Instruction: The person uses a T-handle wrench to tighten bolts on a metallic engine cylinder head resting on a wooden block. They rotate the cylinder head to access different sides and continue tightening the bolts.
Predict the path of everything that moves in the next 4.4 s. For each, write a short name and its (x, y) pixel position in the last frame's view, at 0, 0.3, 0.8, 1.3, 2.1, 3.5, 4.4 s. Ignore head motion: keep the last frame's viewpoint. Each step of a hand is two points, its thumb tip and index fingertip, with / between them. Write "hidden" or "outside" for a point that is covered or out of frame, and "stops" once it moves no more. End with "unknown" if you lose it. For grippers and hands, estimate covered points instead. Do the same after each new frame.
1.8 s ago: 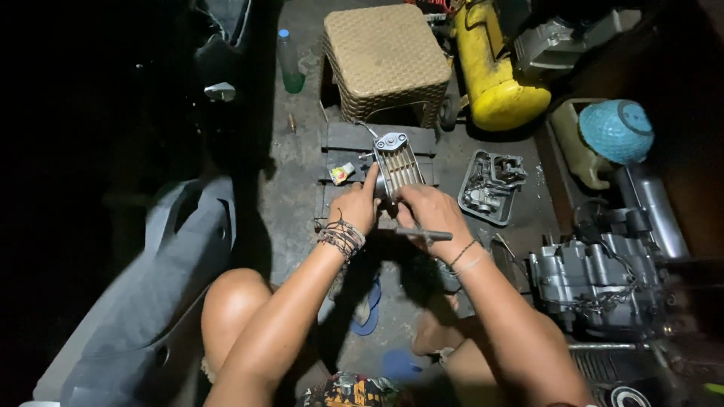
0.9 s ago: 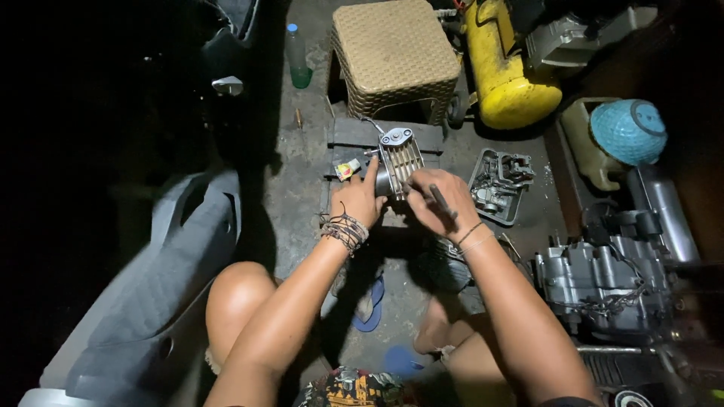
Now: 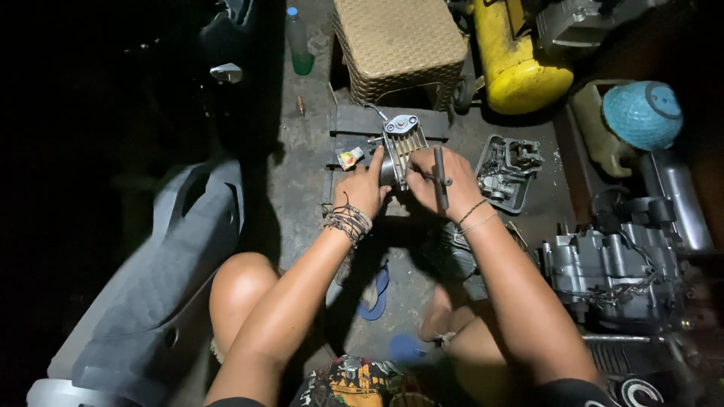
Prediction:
metal T-handle wrench: (434, 181) (432, 199) (412, 196) (446, 173) (439, 181) (445, 168) (446, 182)
right hand: (414, 173)/(423, 179) (408, 182)/(416, 180) (403, 188)/(409, 185) (417, 166)/(414, 162) stops

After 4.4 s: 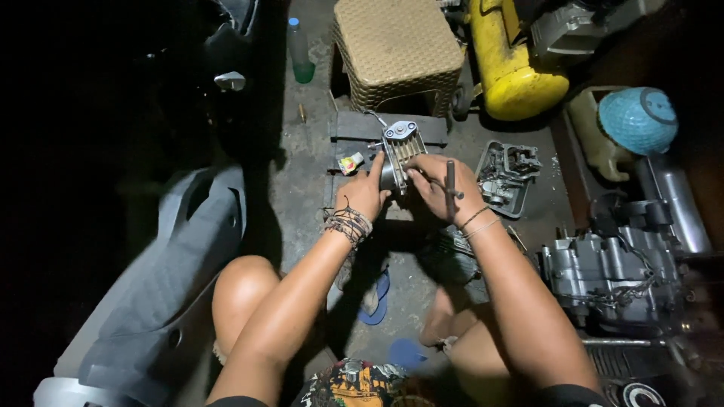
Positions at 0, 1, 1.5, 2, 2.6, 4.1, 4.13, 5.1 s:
metal T-handle wrench: (445, 187) (443, 183) (437, 187) (462, 193) (447, 179) (445, 170) (443, 173) (449, 158)
right hand: (414, 171)/(411, 170) (411, 172)/(410, 174) (406, 172)/(405, 173) (428, 169)/(421, 166) (424, 172)/(413, 167) (427, 162)/(412, 153) (427, 163)/(414, 158) (432, 163)/(416, 151)

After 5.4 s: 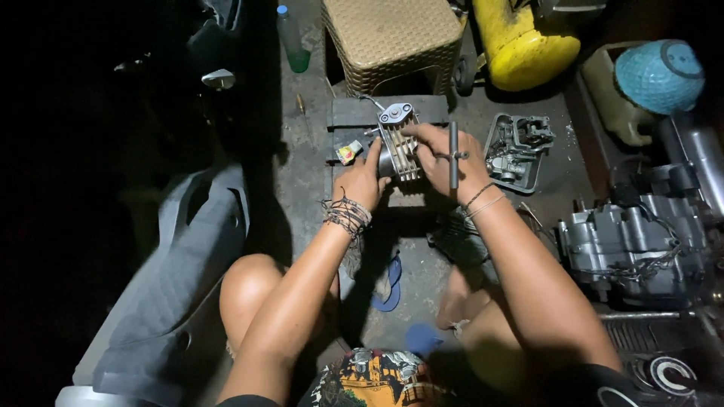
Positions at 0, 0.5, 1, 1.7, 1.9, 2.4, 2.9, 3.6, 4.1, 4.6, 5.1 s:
metal T-handle wrench: (448, 155) (454, 154) (421, 168) (465, 154) (492, 157) (468, 165) (448, 163) (461, 154) (433, 178) (444, 158) (459, 158)
right hand: (424, 145)/(406, 132) (433, 145)/(412, 130) (407, 160)/(399, 150) (436, 152)/(411, 143) (457, 137)/(437, 130) (443, 146)/(420, 135) (426, 152)/(410, 142) (437, 150)/(416, 138) (416, 157)/(401, 148) (428, 156)/(415, 149) (438, 146)/(418, 133)

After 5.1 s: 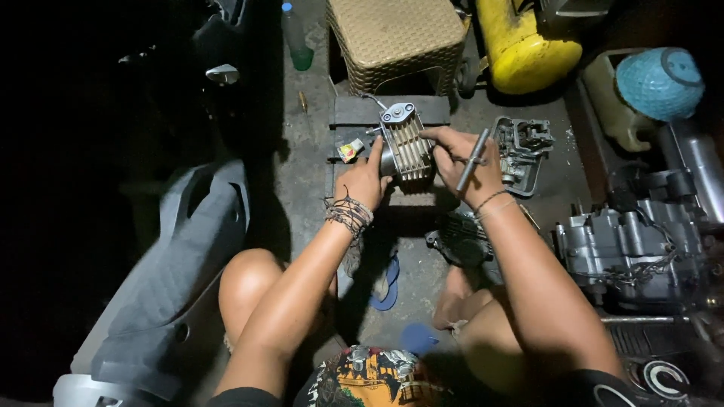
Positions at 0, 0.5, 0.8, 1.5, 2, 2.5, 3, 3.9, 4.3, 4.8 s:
metal T-handle wrench: (465, 159) (451, 146) (486, 150) (459, 142) (469, 159) (463, 158) (446, 158) (488, 183) (460, 169) (451, 169)
right hand: (444, 147)/(424, 134) (435, 144)/(416, 136) (466, 133)/(442, 122) (441, 138)/(425, 127) (447, 136)/(425, 125) (443, 146)/(424, 131) (433, 145)/(412, 135) (456, 147)/(441, 131) (433, 151)/(424, 144) (427, 154)/(424, 146)

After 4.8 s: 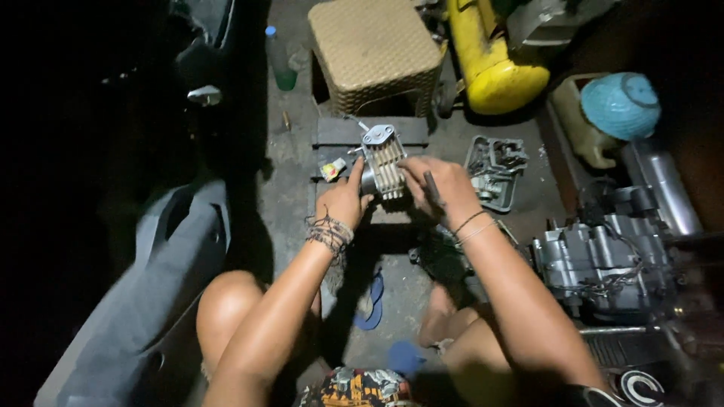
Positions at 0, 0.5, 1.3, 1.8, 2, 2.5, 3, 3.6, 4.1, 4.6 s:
metal T-handle wrench: (430, 190) (437, 187) (439, 186) (417, 178) (471, 186) (441, 188) (428, 188) (495, 202) (454, 252) (438, 245)
left hand: (369, 197)/(358, 158) (367, 202)/(356, 164) (371, 201)/(360, 163) (372, 200)/(361, 164) (372, 200)/(360, 164) (371, 200)/(359, 163) (373, 199)/(361, 164) (374, 197)/(360, 158) (389, 200)/(376, 150) (389, 199)/(377, 150)
right hand: (407, 176)/(404, 169) (408, 166)/(395, 157) (410, 164)/(403, 157) (401, 167)/(393, 161) (430, 151)/(418, 143) (414, 165)/(409, 162) (408, 172)/(398, 158) (460, 170)/(456, 187) (433, 228)/(428, 219) (422, 222)/(423, 221)

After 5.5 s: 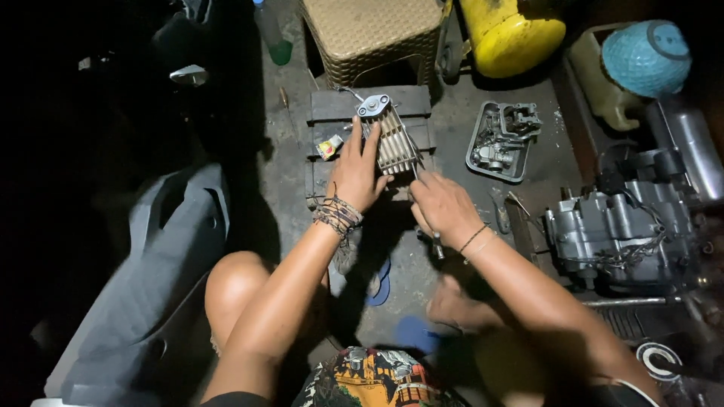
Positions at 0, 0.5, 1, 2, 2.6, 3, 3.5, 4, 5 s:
right hand: (415, 199)/(423, 199) (415, 199)/(423, 198) (414, 197)/(422, 199) (421, 203)/(423, 201) (419, 205)/(424, 203) (424, 208)/(428, 209) (420, 213)/(424, 218) (412, 202)/(419, 204) (417, 204)/(423, 213)

